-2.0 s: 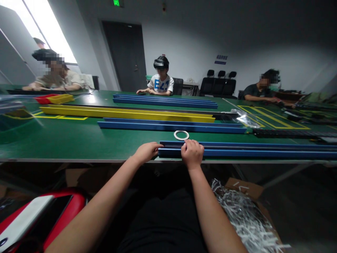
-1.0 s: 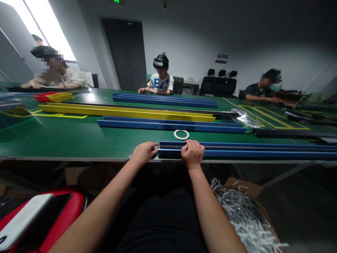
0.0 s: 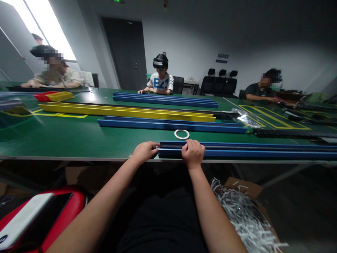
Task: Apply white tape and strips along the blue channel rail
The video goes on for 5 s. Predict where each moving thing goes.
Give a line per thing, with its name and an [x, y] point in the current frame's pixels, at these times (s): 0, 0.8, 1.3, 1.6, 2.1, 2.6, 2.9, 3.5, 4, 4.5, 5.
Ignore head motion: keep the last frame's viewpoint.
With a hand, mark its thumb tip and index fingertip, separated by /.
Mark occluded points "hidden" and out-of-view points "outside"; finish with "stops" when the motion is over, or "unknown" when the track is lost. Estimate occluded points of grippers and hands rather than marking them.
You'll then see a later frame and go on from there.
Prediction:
long blue channel rail: [250, 150] [250, 150] [250, 151] [252, 152] [248, 151] [249, 152] [249, 152] [237, 152] [233, 151] [220, 152] [218, 152]
white tape backing strip: [157, 148] [158, 148] [165, 146] [168, 145] [176, 144] [183, 144] [191, 142] [186, 148] [194, 141] [196, 146] [196, 148]
left hand: [158, 149]/[160, 147] [159, 149]/[161, 147] [161, 147]/[161, 148] [162, 143]/[161, 146] [174, 142]/[173, 144] [180, 152]/[172, 143] [171, 153]/[164, 143] [173, 154]/[168, 140] [184, 155]/[175, 144] [155, 154]/[151, 142] [187, 157]/[181, 143]
right hand: [187, 145]/[186, 142] [186, 145]/[186, 142] [187, 145]/[186, 142] [187, 145]/[186, 142] [176, 146]/[177, 138] [185, 139]/[183, 140] [195, 134]/[194, 136] [190, 151]/[191, 151] [196, 132]/[193, 136] [190, 146]/[194, 147] [198, 151]/[196, 151]

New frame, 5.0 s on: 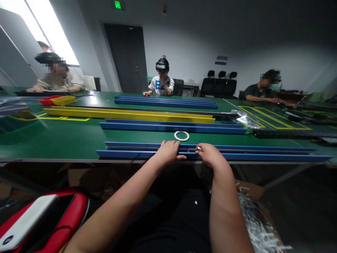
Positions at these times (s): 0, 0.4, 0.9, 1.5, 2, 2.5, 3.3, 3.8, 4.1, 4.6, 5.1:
long blue channel rail: [217, 153] [214, 152] [194, 152] [190, 152] [180, 152] [167, 152] [157, 152] [138, 151] [134, 151] [134, 150] [132, 151]
left hand: [186, 158]/[181, 145] [189, 158]/[181, 147] [165, 158]/[161, 145] [180, 159]/[175, 144] [182, 159]/[174, 148] [165, 157]/[161, 145] [186, 159]/[179, 148] [163, 158]/[160, 145] [158, 156]/[156, 144] [187, 159]/[182, 146] [188, 159]/[181, 147]
right hand: [197, 152]/[196, 152] [201, 154]/[200, 150] [195, 149]/[200, 149] [196, 146]/[196, 150] [194, 141]/[196, 145] [189, 154]/[190, 146] [195, 146]/[197, 150] [196, 143]/[196, 141] [189, 155]/[196, 155] [198, 150]/[195, 151] [197, 142]/[200, 147]

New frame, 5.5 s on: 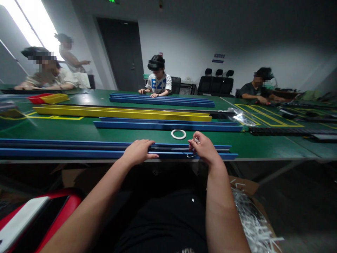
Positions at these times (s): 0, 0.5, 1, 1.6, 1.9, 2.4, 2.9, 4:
long blue channel rail: [112, 150] [110, 149] [108, 150] [96, 150] [98, 149] [101, 149] [101, 149] [95, 150]
white tape backing strip: [195, 143] [190, 149] [194, 141] [189, 149] [188, 146] [198, 137] [195, 143] [200, 137]
left hand: [158, 156]/[156, 143] [171, 157]/[167, 143] [176, 158]/[169, 146] [158, 155]/[155, 143] [170, 156]/[166, 142] [180, 155]/[173, 145] [168, 155]/[161, 144] [180, 157]/[173, 145]
right hand: [190, 140]/[191, 141] [187, 153]/[188, 153] [190, 137]/[192, 141] [185, 155]/[187, 152] [188, 146]/[186, 148] [191, 136]/[193, 139] [190, 146]/[192, 147] [191, 137]/[195, 140]

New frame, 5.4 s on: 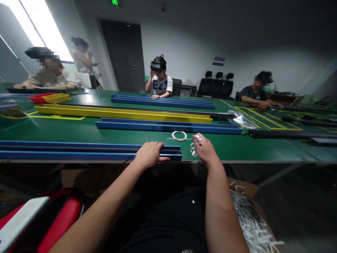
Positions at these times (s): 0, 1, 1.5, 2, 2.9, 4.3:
long blue channel rail: [87, 150] [98, 151] [96, 152] [90, 151] [105, 151] [118, 149]
white tape backing strip: [196, 143] [243, 152] [270, 189] hidden hidden hidden
left hand: [168, 159]/[163, 147] [169, 158]/[164, 146] [169, 158]/[164, 146] [165, 159]/[163, 143] [188, 156]/[181, 147] [166, 154]/[165, 138]
right hand: [193, 138]/[195, 143] [254, 147]/[238, 147] unknown

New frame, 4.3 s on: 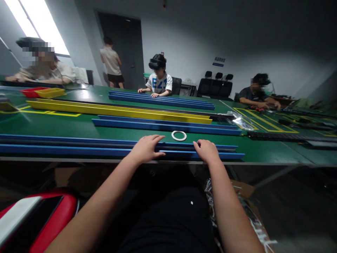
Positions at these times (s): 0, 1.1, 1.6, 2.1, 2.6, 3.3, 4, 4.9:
long blue channel rail: [116, 148] [116, 152] [111, 149] [137, 150] [137, 149] [139, 149] [162, 152] [195, 153]
left hand: [165, 154]/[165, 137] [147, 160]/[143, 147] [153, 155]/[147, 144] [187, 155]/[176, 147] [178, 153]/[177, 144] [134, 140]/[129, 143] [166, 144]/[159, 146] [164, 143]/[157, 148]
right hand: [195, 142]/[197, 146] [199, 152]/[200, 149] [196, 144]/[198, 148] [223, 144]/[223, 148] [192, 144]/[195, 147] [179, 145]/[182, 146] [208, 146]/[207, 147] [203, 146]/[202, 147]

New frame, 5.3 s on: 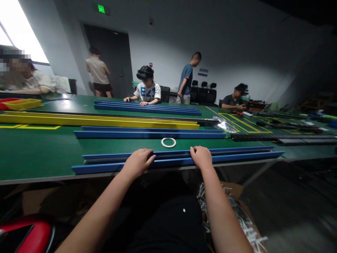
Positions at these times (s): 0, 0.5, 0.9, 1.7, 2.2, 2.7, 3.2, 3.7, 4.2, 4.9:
long blue channel rail: [183, 158] [186, 158] [215, 156] [224, 154] [224, 154] [219, 153] stops
white tape roll: [168, 142] [168, 142] [168, 142] [168, 142] [167, 142] [165, 141] [159, 148] hidden hidden hidden
left hand: [155, 156]/[153, 152] [139, 150]/[136, 157] [172, 152]/[166, 155] [158, 149]/[151, 154] [162, 151]/[157, 153] [153, 145]/[154, 139] [151, 146]/[151, 143] [140, 153]/[139, 155] [140, 156]/[139, 158] [139, 155]/[136, 156]
right hand: [191, 148]/[192, 152] [177, 150]/[179, 154] [202, 149]/[202, 152] [180, 150]/[182, 153] [170, 148]/[169, 145] [169, 147]/[169, 146] [166, 155]/[165, 154] [160, 155]/[155, 156] [159, 162]/[157, 159] [157, 168]/[160, 159]

